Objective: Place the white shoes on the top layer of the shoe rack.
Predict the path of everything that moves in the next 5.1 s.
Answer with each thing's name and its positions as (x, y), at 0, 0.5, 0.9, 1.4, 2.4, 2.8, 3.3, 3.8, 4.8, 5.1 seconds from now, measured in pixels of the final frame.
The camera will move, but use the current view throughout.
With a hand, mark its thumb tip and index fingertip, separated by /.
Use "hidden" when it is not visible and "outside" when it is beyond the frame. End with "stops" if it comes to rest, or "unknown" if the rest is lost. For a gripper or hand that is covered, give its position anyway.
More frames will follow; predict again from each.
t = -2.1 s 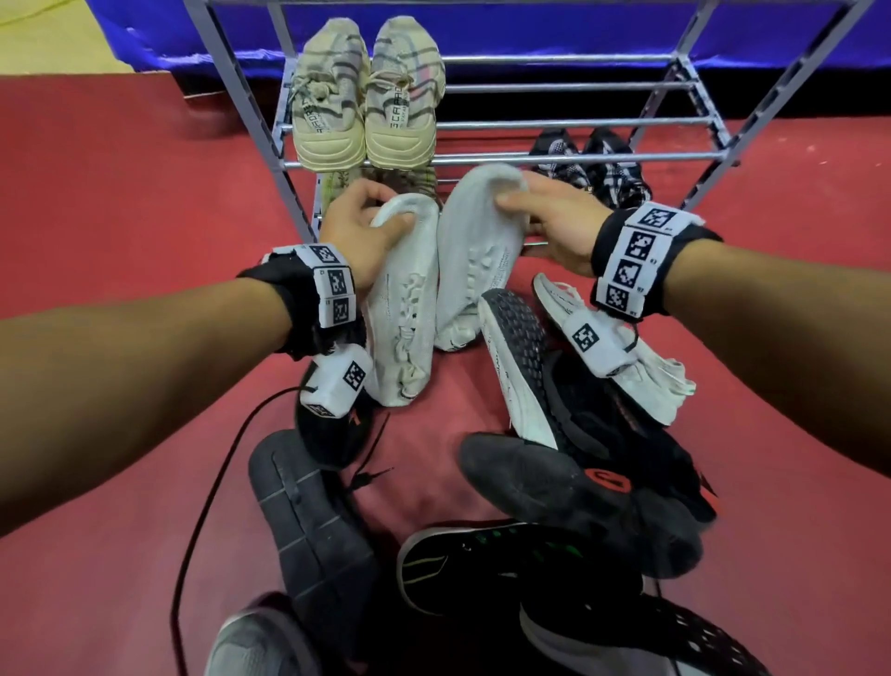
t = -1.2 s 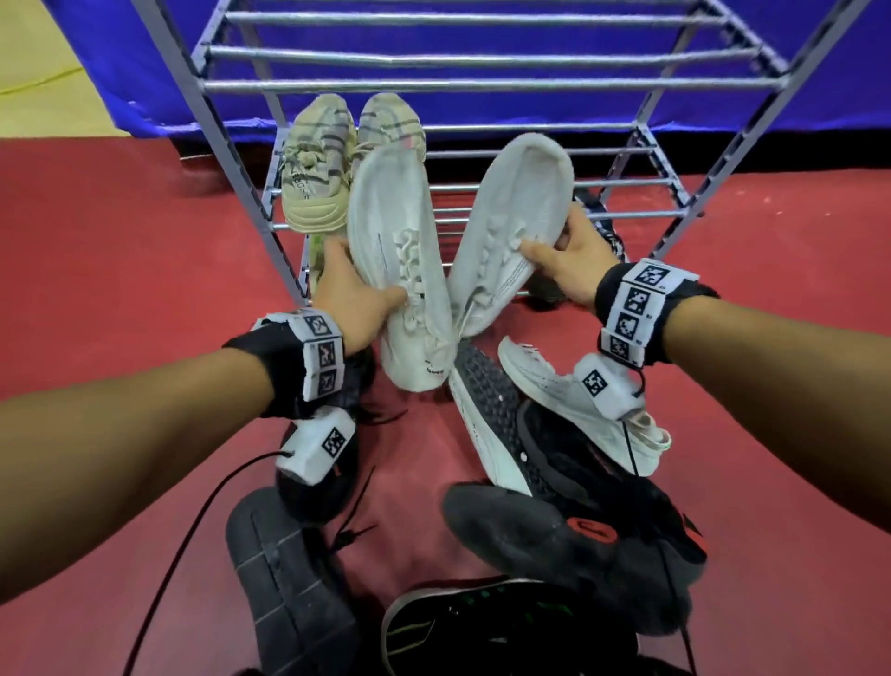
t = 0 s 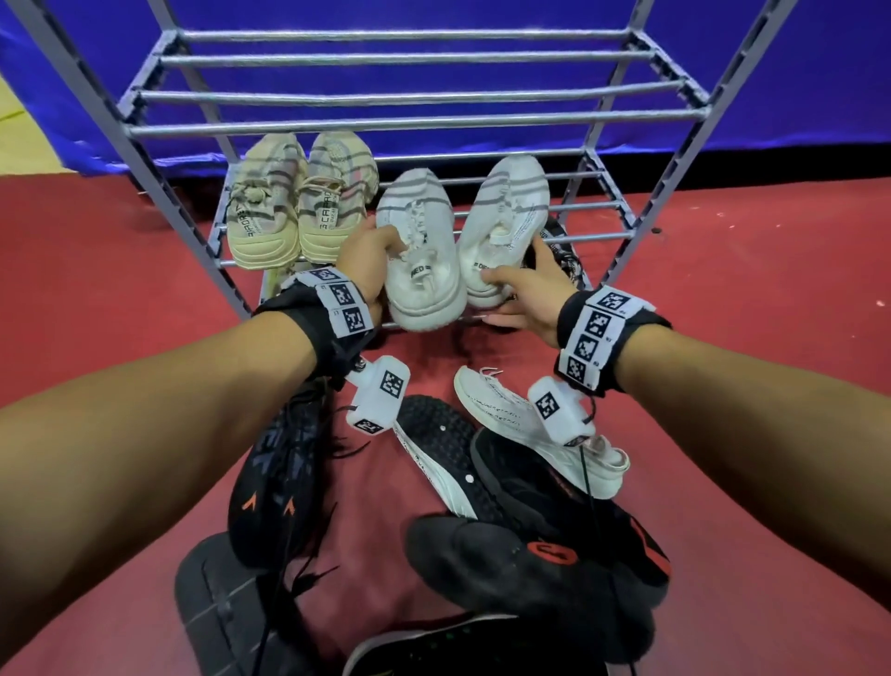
white sneaker with black lettering: (419, 251) (429, 272) (441, 220) (448, 226) (507, 194) (526, 192) (530, 191) (525, 188) stops
white sneaker with black lettering: (503, 229) (503, 225) (528, 190) (519, 205) (574, 185) (593, 187) (596, 185) (596, 182) (583, 194) (583, 194)
white sneaker with green accents: (443, 454) (443, 454) (443, 454) (443, 454) (443, 454) (443, 454) (443, 454) (443, 454) (443, 454) (432, 472)
left hand: (408, 253)/(403, 241) (447, 273)/(431, 261) (447, 223)/(413, 210) (465, 247)/(411, 238) (525, 231)/(492, 201) (542, 226)/(511, 199) (549, 218)/(512, 199) (537, 236)/(509, 204) (392, 409)/(393, 402) (389, 406)/(387, 409)
right hand: (479, 277)/(512, 233) (490, 271)/(509, 230) (535, 235)/(536, 194) (528, 244)/(532, 226) (587, 231)/(590, 205) (605, 228)/(616, 200) (599, 222)/(645, 198) (572, 242)/(612, 213) (407, 428)/(415, 408) (412, 468)/(428, 414)

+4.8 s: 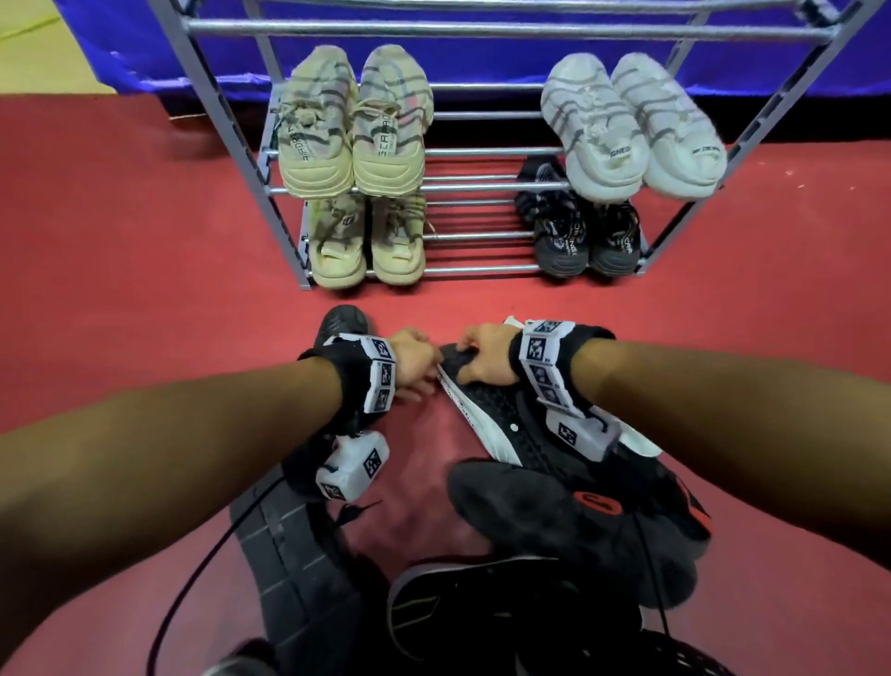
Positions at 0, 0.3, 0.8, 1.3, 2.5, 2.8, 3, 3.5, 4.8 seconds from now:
white sneaker with green accents: (490, 411) (486, 418) (490, 391) (468, 312) (460, 331) (466, 315) (477, 288) (594, 178) outside
white sneaker with green accents: (629, 436) (629, 436) (629, 436) (629, 436) (568, 398) (565, 395) (567, 366) (603, 316) outside
left hand: (439, 355)/(440, 348) (436, 352)/(434, 354) (426, 358)/(429, 347) (437, 350)/(439, 344) (431, 332)/(441, 335) (429, 322)/(445, 321) (427, 309)/(447, 292) (495, 234)/(527, 156) (339, 13)/(336, 13)
right hand: (455, 374)/(461, 355) (458, 414)/(472, 362) (481, 379)/(469, 338) (502, 293)/(491, 270) (555, 376)/(562, 351) (561, 364)/(556, 347) (570, 336)/(560, 288) (633, 243)/(677, 165) outside/(534, 7)

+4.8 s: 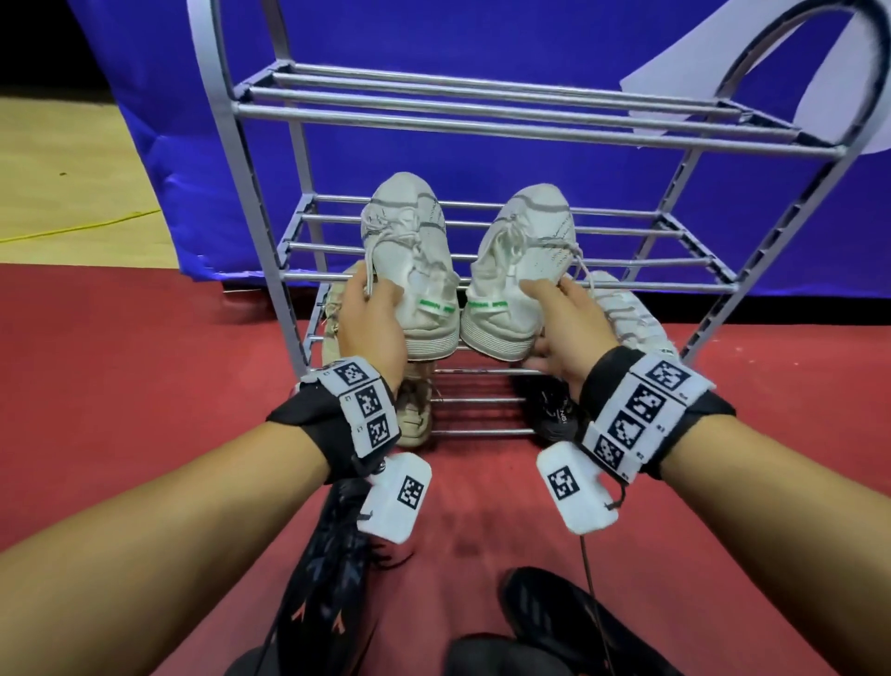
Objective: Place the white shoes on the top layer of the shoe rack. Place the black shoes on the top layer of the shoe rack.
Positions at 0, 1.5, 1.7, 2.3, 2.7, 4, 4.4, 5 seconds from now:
white sneaker with green accents: (411, 265) (372, 240) (343, 227) (327, 220) (328, 224) hidden hidden hidden
white sneaker with green accents: (518, 272) (447, 241) (420, 227) (404, 222) (405, 227) hidden hidden hidden
black sneaker with orange chevrons: (327, 585) (327, 585) (327, 585) (327, 585) (327, 585) (343, 573) (406, 583) (421, 586)
black sneaker with red accents: (578, 624) (578, 624) (578, 624) (578, 624) (578, 624) (578, 624) (605, 648) (601, 639)
left hand: (395, 286)/(389, 274) (394, 273)/(372, 250) (364, 259)/(340, 233) (361, 249)/(315, 225) (361, 254)/(314, 234) (382, 540)/(351, 472) (437, 545)/(414, 478) (430, 542)/(417, 523)
right hand: (518, 279)/(524, 275) (462, 251)/(454, 253) (431, 229)/(426, 238) (382, 254)/(412, 243) (384, 268)/(416, 251) (532, 571)/(529, 544) (549, 607)/(548, 584) (544, 574)/(548, 571)

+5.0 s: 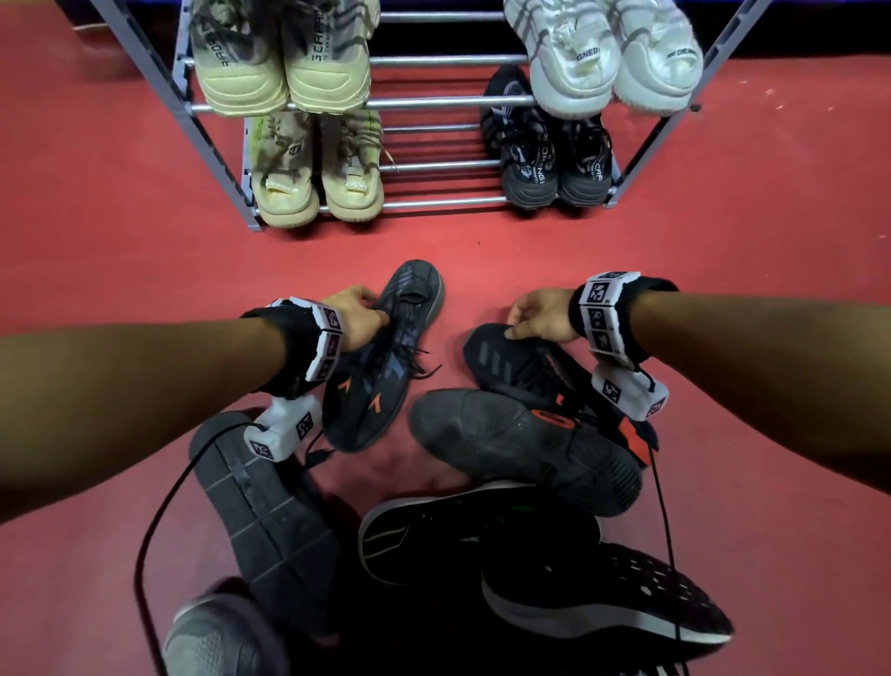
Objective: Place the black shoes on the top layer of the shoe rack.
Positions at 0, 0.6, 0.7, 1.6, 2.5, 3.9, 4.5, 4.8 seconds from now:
black sneaker with orange chevrons: (383, 355) (387, 366) (388, 366) (402, 298) (385, 334) (380, 289) stops
black sneaker with red accents: (525, 450) (525, 450) (525, 450) (525, 450) (525, 450) (453, 284) (467, 317) (482, 334)
black sneaker with red accents: (557, 383) (544, 378) (544, 378) (539, 316) (499, 290) (532, 276) (530, 320) (538, 325)
left hand: (388, 317)/(375, 302) (386, 342)/(379, 339) (387, 341)/(381, 335) (399, 268)/(394, 217) (374, 317)/(371, 262) (435, 371)/(422, 327) (434, 354)/(422, 292) (445, 375)/(435, 296)
right hand: (507, 337)/(512, 335) (480, 309)/(487, 317) (488, 322)/(490, 326) (543, 287)/(545, 286) (512, 259)/(508, 257) (548, 251)/(542, 231) (547, 297)/(561, 281) (553, 302)/(564, 280)

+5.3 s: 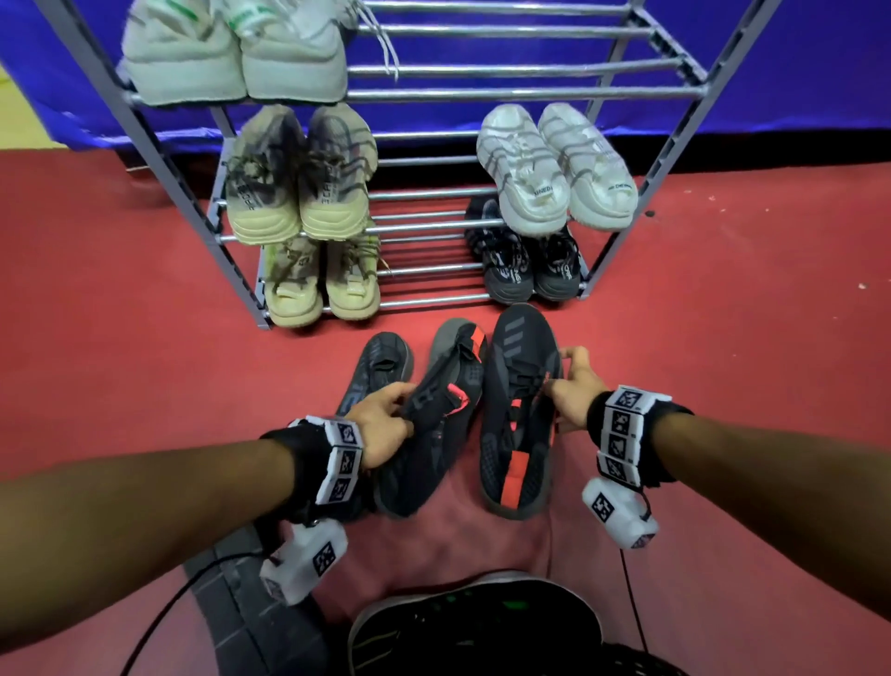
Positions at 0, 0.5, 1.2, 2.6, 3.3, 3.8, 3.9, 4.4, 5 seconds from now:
black sneaker with red accents: (432, 415) (429, 324) (460, 36) (486, 44) (533, 15) (546, 29) (556, 27) (556, 20) (560, 43)
black sneaker with red accents: (519, 411) (539, 291) (558, 57) (600, 8) outside (658, 14) (665, 8) (663, 5) (664, 43)
left hand: (411, 438)/(438, 387) (399, 343)/(418, 278) (429, 26)/(442, 7) (511, 85)/(438, 38) (556, 51)/(489, 26) (574, 84)/(515, 67) (574, 78)/(506, 53) (566, 60)/(497, 48) (565, 78)/(491, 34)
right hand: (543, 379)/(552, 360) (576, 275)/(587, 217) (612, 59)/(612, 43) (613, 24)/(595, 61) (659, 48)/(663, 28) (672, 43)/(685, 68) (680, 46)/(696, 59) (683, 40)/(692, 44) (717, 50)/(674, 122)

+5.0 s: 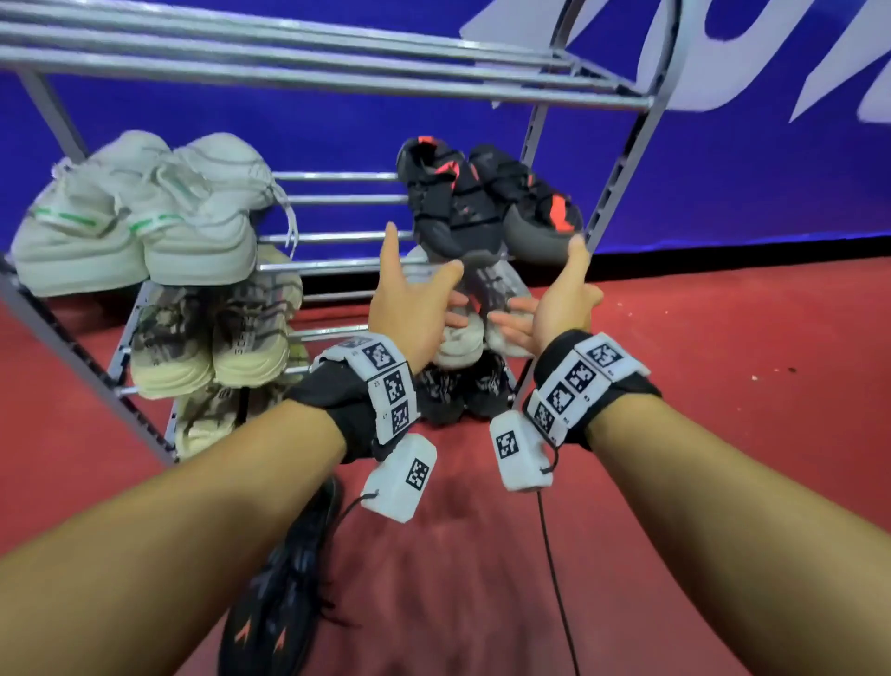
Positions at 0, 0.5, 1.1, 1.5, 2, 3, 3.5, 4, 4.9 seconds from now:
black sneaker with green stripes: hidden outside outside outside outside (342, 588) (342, 588) (327, 584) (335, 610)
black sneaker with green stripes: hidden outside outside outside outside outside outside (431, 652) (454, 621)
left hand: (453, 262)/(390, 221) (318, 384)/(337, 367) (333, 625)/(337, 625) outside outside (300, 599)/(306, 603) (301, 590)/(302, 585) (277, 586)/(284, 583) (313, 634)/(309, 561)
right hand: (575, 239)/(556, 283) (400, 342)/(377, 395) (338, 619)/(340, 631) outside outside outside outside (430, 528)/(396, 495) (447, 595)/(461, 529)

